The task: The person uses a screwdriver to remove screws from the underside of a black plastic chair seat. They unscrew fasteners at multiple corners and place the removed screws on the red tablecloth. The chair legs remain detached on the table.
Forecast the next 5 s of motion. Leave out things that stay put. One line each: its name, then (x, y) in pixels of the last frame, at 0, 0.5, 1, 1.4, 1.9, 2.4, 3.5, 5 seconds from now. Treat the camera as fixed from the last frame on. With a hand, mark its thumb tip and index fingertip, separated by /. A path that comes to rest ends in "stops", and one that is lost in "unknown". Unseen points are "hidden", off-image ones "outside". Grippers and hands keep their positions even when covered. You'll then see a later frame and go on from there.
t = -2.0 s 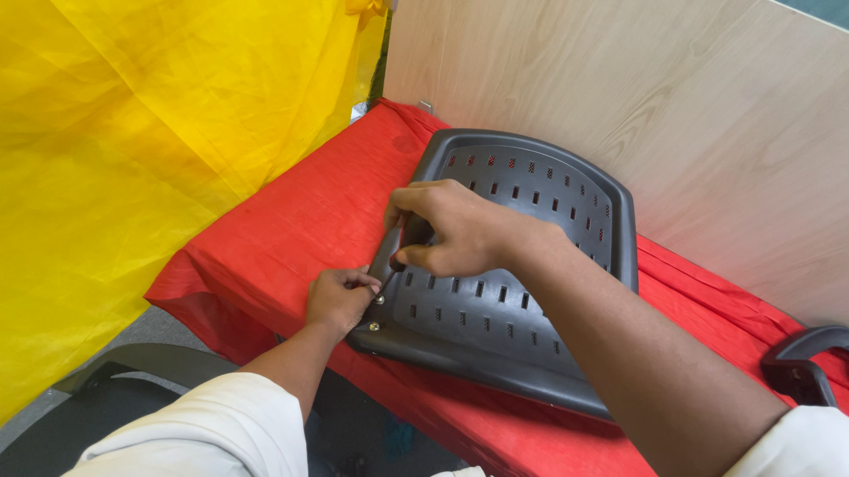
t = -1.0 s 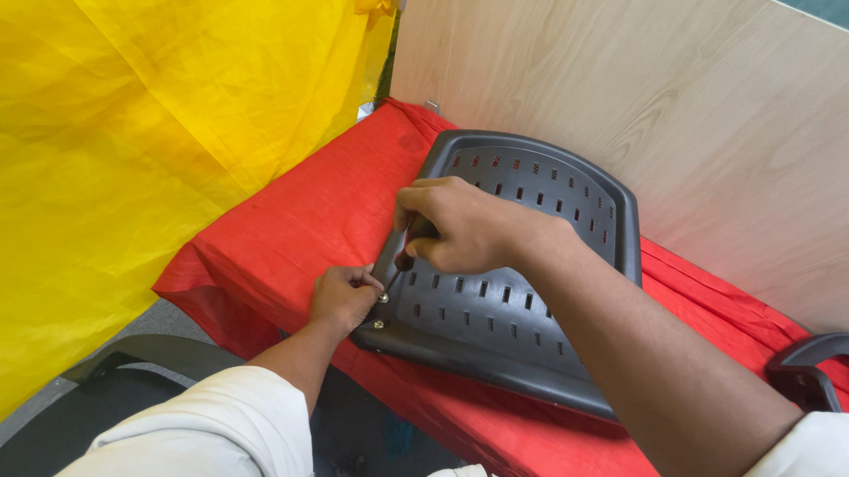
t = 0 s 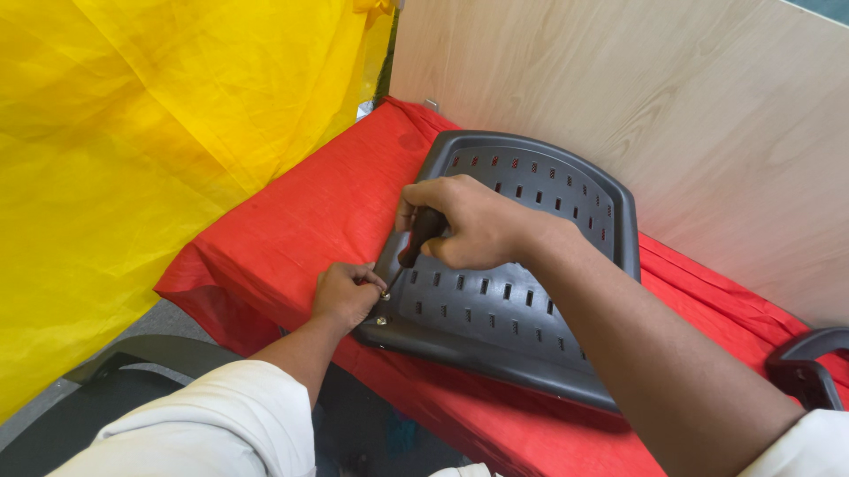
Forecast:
right hand: (430, 248)/(416, 230) (413, 239)/(416, 222) (421, 239)/(414, 228) (415, 241)/(413, 227) (428, 246)/(412, 231) (425, 248)/(409, 235) (427, 246)/(412, 229) (413, 241)/(413, 227)

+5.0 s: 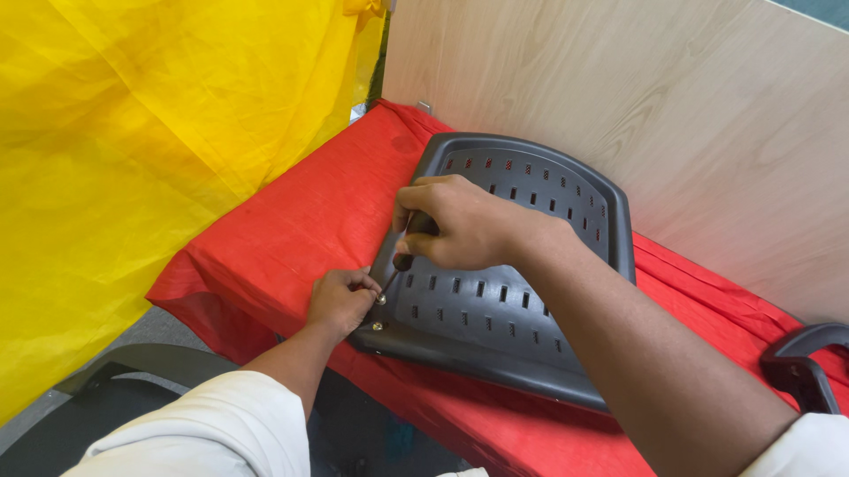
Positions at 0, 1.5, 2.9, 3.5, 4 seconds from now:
right hand: (409, 247)/(409, 232) (402, 255)/(399, 229) (415, 257)/(398, 246) (399, 241)/(403, 225) (412, 255)/(400, 241)

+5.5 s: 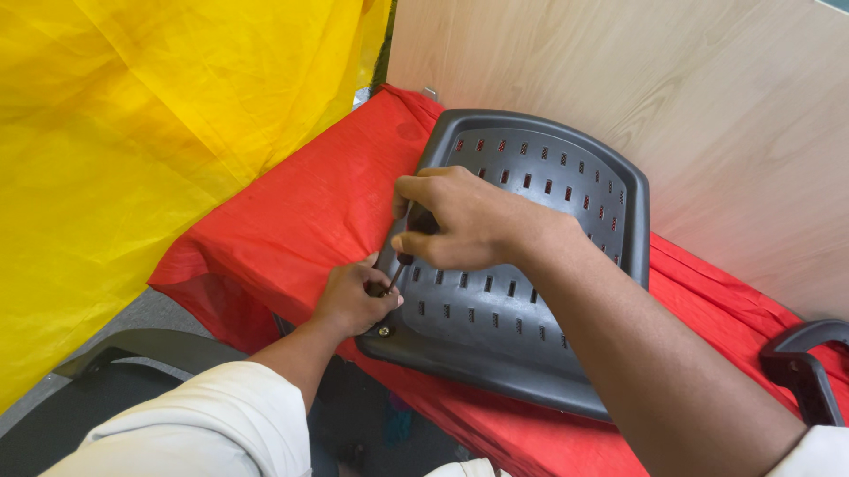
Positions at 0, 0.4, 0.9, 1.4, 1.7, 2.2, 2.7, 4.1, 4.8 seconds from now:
right hand: (413, 245)/(412, 221) (406, 241)/(405, 213) (400, 223)/(396, 189) (415, 233)/(409, 198) (412, 238)/(409, 203) (420, 219)/(408, 184) (410, 222)/(406, 186) (412, 223)/(405, 184) (412, 224)/(395, 190)

